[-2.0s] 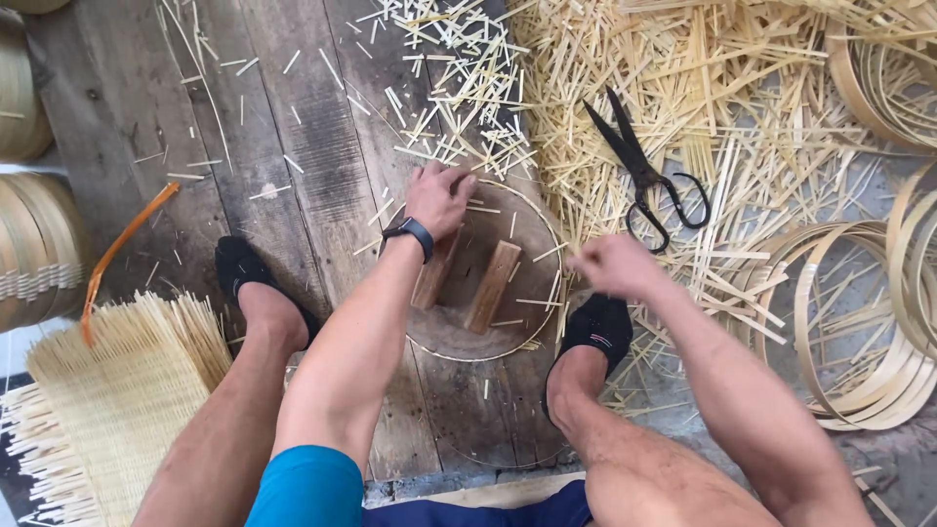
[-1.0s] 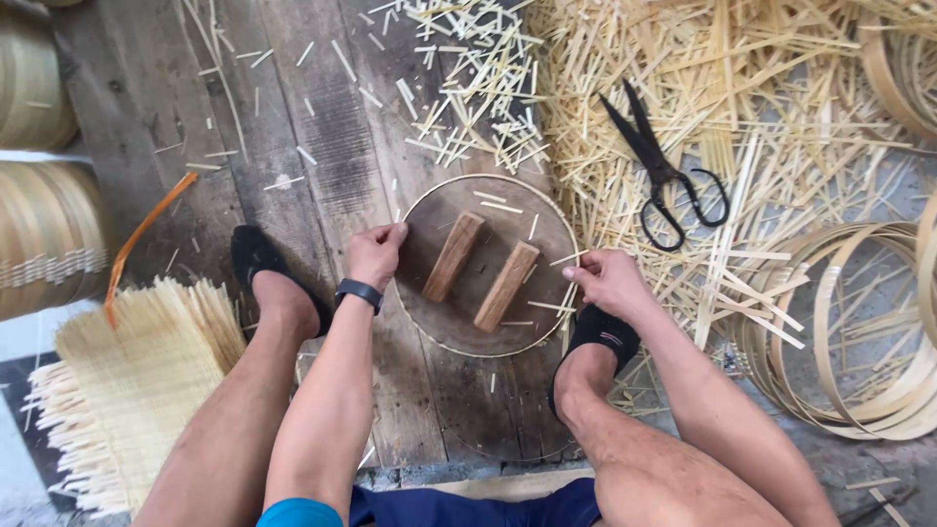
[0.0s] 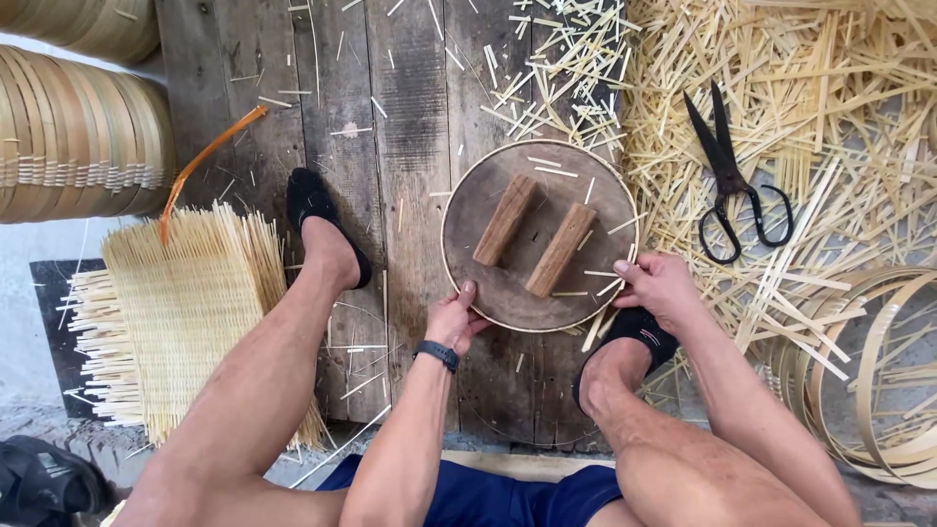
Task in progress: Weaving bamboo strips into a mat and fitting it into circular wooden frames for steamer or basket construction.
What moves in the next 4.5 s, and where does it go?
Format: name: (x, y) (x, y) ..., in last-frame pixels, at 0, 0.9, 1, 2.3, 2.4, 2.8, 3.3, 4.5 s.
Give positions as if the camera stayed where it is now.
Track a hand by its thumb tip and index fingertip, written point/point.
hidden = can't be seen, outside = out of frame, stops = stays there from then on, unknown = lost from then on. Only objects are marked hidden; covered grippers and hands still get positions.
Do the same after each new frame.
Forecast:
round wooden mold with two cleats: (539, 236) (524, 198) (523, 184) (668, 240) (682, 236) (657, 264) (557, 234) (494, 225)
round woven bamboo tray: (539, 237) (524, 200) (522, 185) (454, 191) (465, 197) outside outside hidden
square woven bamboo mat: (187, 315) (187, 315) (187, 315) (187, 315) (187, 315) (187, 315) (185, 332) (147, 295)
left hand: (471, 285)/(480, 288) (485, 266)/(471, 243) (482, 258)/(465, 226) (398, 253)/(410, 247) (442, 271)/(451, 272) (424, 62)/(422, 68) (286, 315)/(219, 293) (159, 340)/(153, 336)
right hand: (616, 261)/(614, 273) (711, 214)/(729, 206) (710, 206)/(746, 188) (697, 276)/(680, 243) (710, 275)/(699, 240) (701, 296)/(687, 263) (619, 257)/(599, 246) (575, 295)/(565, 303)

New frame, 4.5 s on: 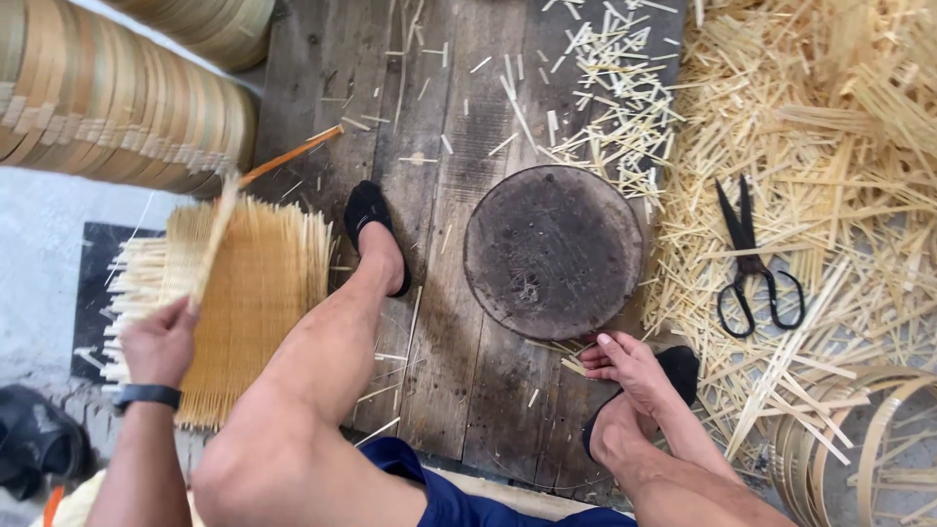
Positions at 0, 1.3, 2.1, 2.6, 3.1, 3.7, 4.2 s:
square woven bamboo mat: (208, 256) outside (574, 243) (578, 236) (562, 233) (584, 232) (584, 232)
bamboo hoop: hidden hidden hidden hidden outside outside (714, 148)
left hand: (199, 303)/(192, 299) outside (502, 264)/(484, 236) (475, 229)/(456, 214) (474, 228)/(445, 206) (527, 205)/(482, 161) (523, 175)/(558, 177)
right hand: (603, 334)/(590, 341) (625, 332)/(613, 335) (663, 279)/(662, 270) (698, 272)/(710, 260) (895, 439)/(909, 433) outside (834, 273)/(803, 234)

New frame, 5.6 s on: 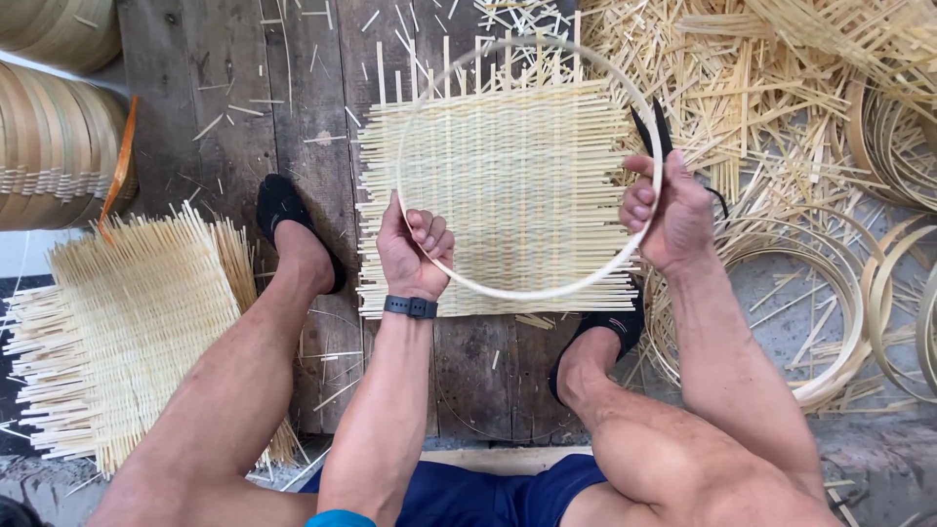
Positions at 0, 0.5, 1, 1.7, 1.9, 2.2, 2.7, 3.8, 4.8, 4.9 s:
square woven bamboo mat: (498, 198) (498, 198) (498, 198) (498, 198) (498, 198) (498, 198) (498, 198) (488, 174) (487, 196) (485, 202)
bamboo hoop: (529, 168) (529, 182) (506, 194) (499, 199) (497, 203) (495, 208) (495, 207) (497, 199) (490, 211) (488, 216)
left hand: (395, 193)/(414, 224) (389, 196)/(409, 216) (400, 201)/(391, 193) (407, 219)/(395, 207) (406, 222)/(398, 212) (404, 220)/(397, 211) (403, 227)/(395, 215) (469, 108)/(466, 100) (476, 100)/(465, 122) (474, 105)/(464, 126)
right hand: (679, 154)/(635, 170) (667, 146)/(646, 175) (607, 182)/(611, 161) (586, 190)/(592, 184) (584, 192)/(592, 187) (583, 194)/(591, 190) (580, 199)/(589, 194) (450, 292)/(453, 231) (498, 115)/(504, 115) (510, 124)/(512, 116)

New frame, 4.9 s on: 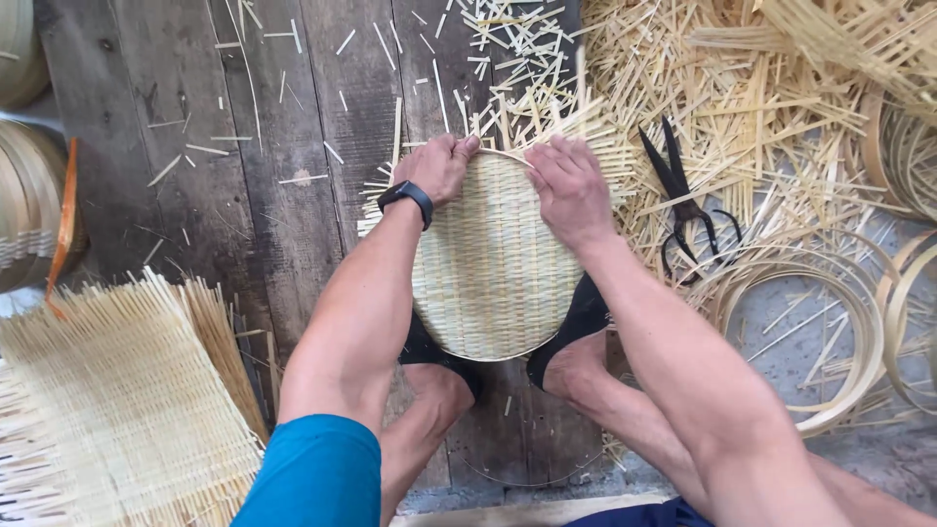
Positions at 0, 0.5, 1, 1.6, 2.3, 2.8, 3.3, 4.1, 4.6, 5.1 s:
square woven bamboo mat: (493, 249) (488, 249) (492, 241) (485, 251) (491, 244) (492, 242) (486, 248) (514, 236) (512, 247) (501, 236)
bamboo hoop: (493, 253) (491, 251) (494, 243) (486, 251) (494, 243) (494, 242) (486, 250) (510, 236) (512, 243) (504, 236)
left hand: (476, 133)/(462, 152) (478, 141)/(470, 148) (500, 127)/(476, 148) (500, 128)/(469, 155) (388, 183)/(393, 205) (384, 180)/(387, 203) (374, 250)/(364, 256) (341, 213)/(383, 208) (513, 205)/(436, 208) (554, 240)/(449, 207)
right hand: (523, 163)/(525, 153) (530, 162)/(528, 156) (528, 153)/(527, 156) (551, 158)/(553, 187) (397, 174)/(443, 176) (474, 126)/(485, 121) (698, 271)/(711, 262) (705, 195)/(654, 210) (674, 233)/(704, 212) (674, 261)/(704, 233)

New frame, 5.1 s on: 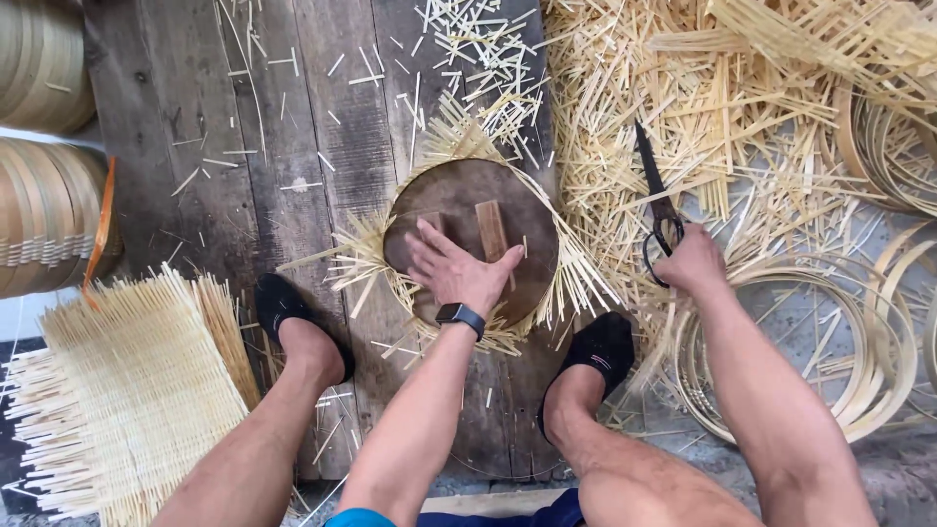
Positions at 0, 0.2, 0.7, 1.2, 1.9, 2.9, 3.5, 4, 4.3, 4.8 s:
round wooden mold with two cleats: (471, 243) (470, 247) (470, 247) (480, 255) (477, 251) (479, 259) (481, 266) (477, 265) stops
square woven bamboo mat: (468, 246) (467, 250) (467, 250) (481, 258) (478, 254) (476, 264) (475, 269) (468, 268) stops
bamboo hoop: (471, 246) (470, 250) (470, 250) (481, 258) (478, 254) (479, 262) (481, 267) (477, 267) stops
black scissors: (660, 205) (663, 223) (597, 244) (673, 207) (634, 267) (611, 224) (581, 212) stops
left hand: (516, 247)/(414, 219) (512, 249)/(412, 220) (513, 252)/(412, 222) (512, 287)/(443, 208) (520, 280)/(447, 203) (505, 307)/(472, 205) (483, 326)/(494, 221) (525, 264)/(424, 238) (509, 292)/(435, 227) (498, 314)/(456, 224)
right hand: (657, 267)/(688, 238) (630, 265)/(665, 258) (577, 269)/(595, 297) (629, 250)/(637, 273) (618, 290)/(658, 295) (624, 228)/(648, 232) (599, 239)/(630, 214) (597, 237)/(629, 210) (605, 225)/(630, 219) (601, 227)/(630, 222)

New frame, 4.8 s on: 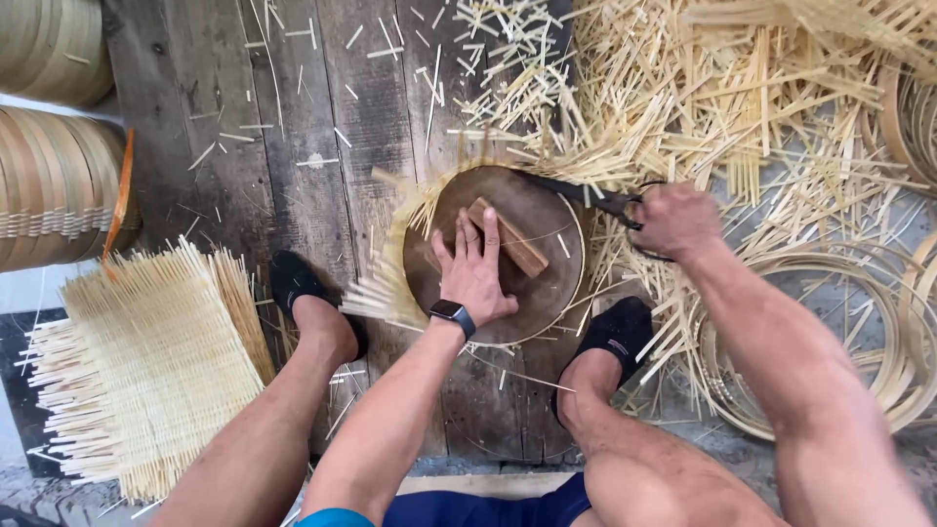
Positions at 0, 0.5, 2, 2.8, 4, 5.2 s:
round wooden mold with two cleats: (493, 255) (490, 256) (490, 258) (492, 267) (486, 278) (475, 281)
square woven bamboo mat: (483, 255) (482, 254) (490, 253) (492, 267) (486, 278) (475, 281)
bamboo hoop: (493, 256) (490, 257) (490, 259) (492, 268) (486, 278) (475, 281)
black scissors: (603, 201) (604, 196) (610, 205) (576, 205) (562, 208) (750, 98)
bunch of bamboo offcuts: hidden hidden (639, 166) (615, 169) (595, 174) (800, 25)
left hand: (517, 301)/(477, 207) (514, 306)/(486, 213) (521, 303)/(514, 237) (533, 269)/(518, 230) (538, 314)/(532, 282) (554, 310)/(570, 304)
right hand: (627, 215)/(657, 210) (624, 205)/(652, 204) (633, 216)/(658, 223) (609, 231)/(630, 205) (605, 230)/(621, 196) (720, 122)/(751, 161)

